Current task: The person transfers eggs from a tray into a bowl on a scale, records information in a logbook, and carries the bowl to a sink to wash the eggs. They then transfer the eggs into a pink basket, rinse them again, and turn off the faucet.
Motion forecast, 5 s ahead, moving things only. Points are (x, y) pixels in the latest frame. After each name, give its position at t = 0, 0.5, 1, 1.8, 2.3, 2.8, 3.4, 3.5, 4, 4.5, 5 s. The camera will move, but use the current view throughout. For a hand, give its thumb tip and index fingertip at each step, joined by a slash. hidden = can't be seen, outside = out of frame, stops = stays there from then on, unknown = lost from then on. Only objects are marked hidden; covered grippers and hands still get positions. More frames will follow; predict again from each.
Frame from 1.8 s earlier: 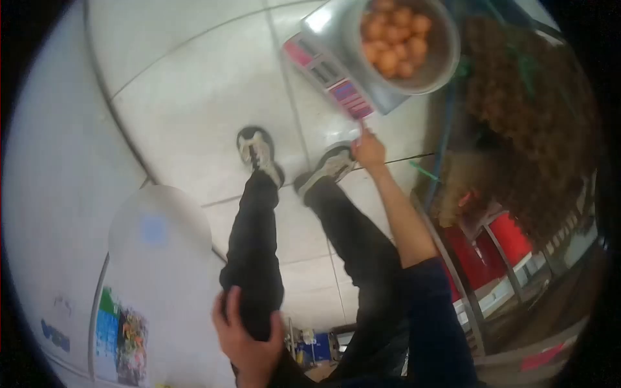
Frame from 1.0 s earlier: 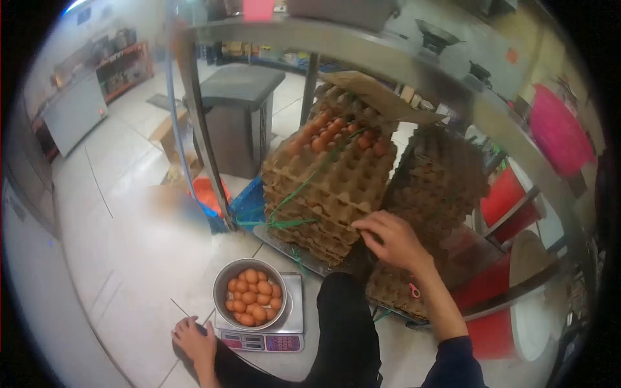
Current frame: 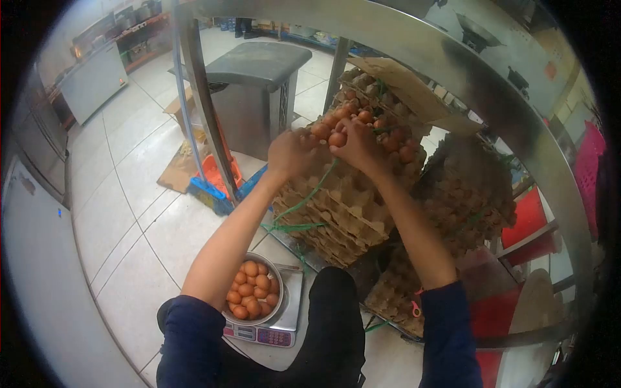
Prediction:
pair of brown eggs: (309, 144) (286, 108) (323, 124) (230, 268) (286, 342) (282, 343) (322, 378) (323, 379) (315, 367) (241, 288) (249, 301)
pair of brown eggs: (338, 139) (398, 125) (342, 124) hidden hidden (321, 304) (333, 309) (327, 307) (327, 304) (329, 300) (259, 285)
left hand: (319, 149)/(307, 131) (290, 103)/(292, 102) (333, 135)/(315, 129) (231, 261)/(233, 262) (278, 340)/(291, 334) (274, 340)/(287, 333) (326, 386)/(328, 370) (328, 386)/(330, 370) (319, 372)/(321, 359) (245, 287)/(239, 278) (261, 304)/(258, 290)
right hand: (332, 144)/(340, 131) (405, 106)/(394, 107) (341, 118)/(335, 113) (322, 122)/(333, 121) (389, 121)/(366, 117) (329, 302)/(307, 285) (341, 308)/(324, 290) (334, 306)/(318, 289) (333, 299)/(317, 287) (339, 292)/(323, 283) (255, 293)/(253, 274)

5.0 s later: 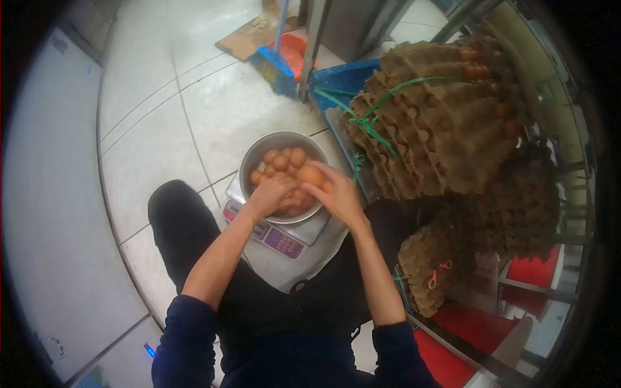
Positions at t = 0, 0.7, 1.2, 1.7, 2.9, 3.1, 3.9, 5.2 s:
pair of brown eggs: (314, 178) (339, 196) hidden hidden hidden hidden hidden hidden
pair of brown eggs: hidden (492, 74) (473, 57) (457, 33) (402, 43) (286, 134) (259, 180) hidden
pair of brown eggs: hidden (506, 79) (511, 77) (515, 75) (483, 55) (484, 42) (307, 177) hidden
pair of brown eggs: hidden hidden hidden hidden hidden hidden (501, 111) (511, 95)
pair of brown eggs: hidden (514, 131) (514, 131) (514, 131) (514, 131) (514, 131) (514, 131) (528, 150)
left hand: (298, 202)/(301, 184) (304, 208)/(310, 191) (485, 83)/(488, 76) (479, 42)/(469, 31) (418, 52)/(387, 55) (297, 134)/(280, 135) (271, 183)/(254, 164) (525, 105)/(522, 99)
right hand: (307, 186)/(314, 162) (333, 213)/(321, 192) (487, 77)/(482, 63) (511, 72)/(511, 65) (472, 50)/(472, 50) (486, 32)/(481, 31) (296, 182)/(312, 163) (539, 150)/(528, 140)

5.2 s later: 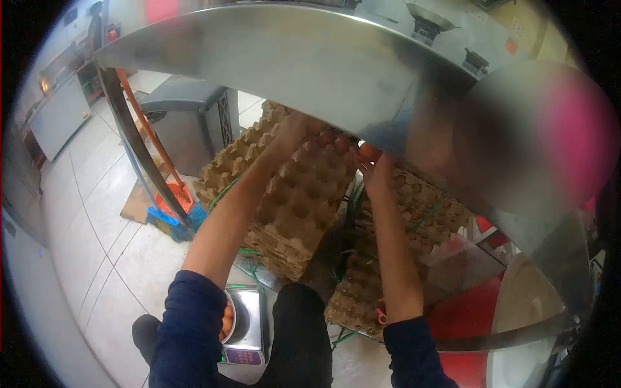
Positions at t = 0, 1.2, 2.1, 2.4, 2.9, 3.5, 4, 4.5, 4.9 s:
brown cardboard egg tray: (291, 184) (291, 184) (291, 184) (291, 184) (291, 184) (291, 184) (291, 184) (282, 176) (249, 137)
pair of brown eggs: (312, 126) (164, 237) (203, 326) hidden hidden hidden hidden hidden hidden
pair of brown eggs: (369, 152) (221, 305) hidden hidden hidden hidden hidden hidden hidden
brown egg: (286, 125) (286, 125) (286, 125) (286, 125) (229, 192) (174, 274) (181, 311) hidden hidden
brown egg: (298, 132) (298, 132) (298, 132) (308, 127) (311, 122) (224, 310) hidden hidden hidden
left hand: (322, 125)/(322, 120) (165, 246)/(167, 226) (217, 325)/(198, 313) (267, 156)/(261, 127) (298, 114)/(303, 97) (175, 278)/(174, 272) (183, 310)/(175, 302) (214, 313)/(216, 308) (213, 320)/(216, 315)
right hand: (380, 139)/(366, 141) (216, 306)/(219, 293) (194, 297)/(191, 283) (300, 128)/(309, 121) (308, 114)/(319, 112) (224, 318)/(223, 300) (221, 294)/(221, 275) (306, 202)/(324, 198) (334, 178)/(324, 180)

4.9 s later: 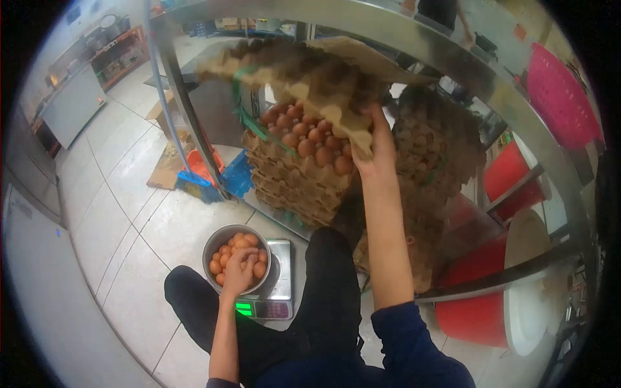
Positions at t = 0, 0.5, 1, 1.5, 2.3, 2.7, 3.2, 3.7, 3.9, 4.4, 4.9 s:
brown cardboard egg tray: (301, 85) (389, 228) (435, 202) (467, 207) (404, 237) stops
green plastic string: (244, 109) (244, 109) (314, 165) (268, 163) (228, 207) stops
pair of brown eggs: hidden (327, 155) (327, 155) (327, 155) (327, 155) (327, 144) (287, 137) (279, 123) (259, 135) (214, 243) (222, 246)
pair of brown eggs: (343, 165) (343, 165) (343, 165) (343, 165) (343, 165) (352, 159) (315, 138) (286, 158) (254, 227) (226, 263) hidden
left hand: (254, 255)/(256, 251) (291, 221)/(288, 205) (324, 166)/(342, 170) (234, 158)/(245, 154) (323, 168)/(332, 144) (323, 152)/(327, 128) (293, 142)/(299, 125) (290, 142)/(302, 122) (267, 146)/(259, 123) (222, 246)/(210, 237) (226, 242)/(218, 233)
right hand: (372, 105)/(364, 109) (410, 282)/(425, 271) (410, 282)/(455, 276) (440, 269)/(474, 278) (365, 191)/(374, 168) (342, 167)/(352, 148) (310, 140)/(316, 134) (291, 156)/(301, 137) (257, 230)/(261, 213) (227, 272)/(221, 257) (305, 201)/(301, 188)

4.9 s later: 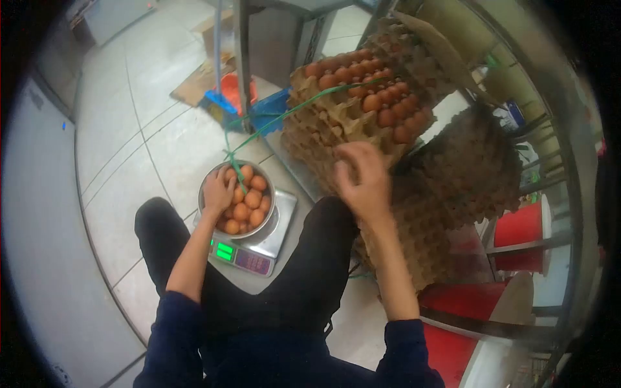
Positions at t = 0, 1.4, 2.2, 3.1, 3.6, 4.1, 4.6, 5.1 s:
green plastic string: (254, 136) (254, 136) (243, 125) (204, 120) hidden hidden hidden hidden
brown egg: (372, 103) (234, 174) hidden hidden hidden hidden hidden hidden
brown egg: (386, 118) (264, 195) hidden hidden hidden hidden hidden hidden
left hand: (233, 177)/(227, 165) (230, 186)/(229, 171) (161, 247)/(157, 238) (139, 242)/(126, 227) (141, 300)/(141, 289) (157, 380)/(155, 374) unknown
right hand: (343, 166)/(345, 149) (263, 203)/(264, 186) (242, 132)/(243, 129) (300, 232)/(300, 213) (266, 255)/(266, 245) (257, 357)/(260, 336) outside unknown

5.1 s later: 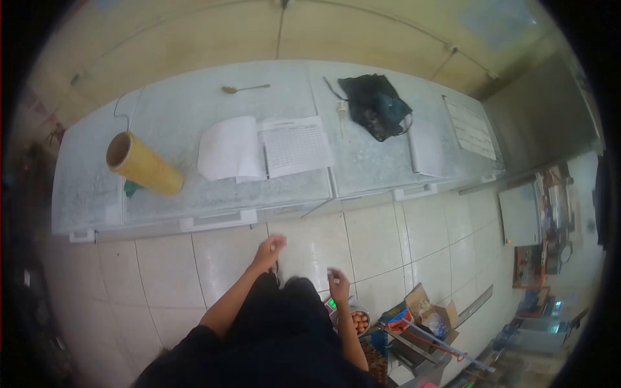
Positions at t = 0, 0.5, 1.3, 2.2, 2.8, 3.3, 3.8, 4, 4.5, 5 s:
black pen: (266, 163) (264, 158) (292, 172) (293, 171) (294, 170) (292, 176) (273, 165) (315, 173) (306, 174) (300, 176)
white logbook page: (229, 147) (229, 147) (229, 147) (229, 147) (229, 147) (229, 147) (255, 131) (289, 144) stops
left hand: (282, 244)/(282, 241) (212, 177)/(204, 172) (215, 175)/(205, 171) (215, 175)/(205, 170) (215, 178)/(205, 171) (215, 178)/(205, 171) (215, 167)/(208, 173) stops
right hand: (331, 274)/(331, 270) (274, 151)/(262, 150) (277, 159)/(281, 157) (277, 160)/(281, 160) (278, 160)/(282, 160) (276, 163)/(277, 160) (265, 149)/(269, 142) (305, 158)/(319, 154) (299, 160)/(303, 156) (294, 164)/(296, 157)

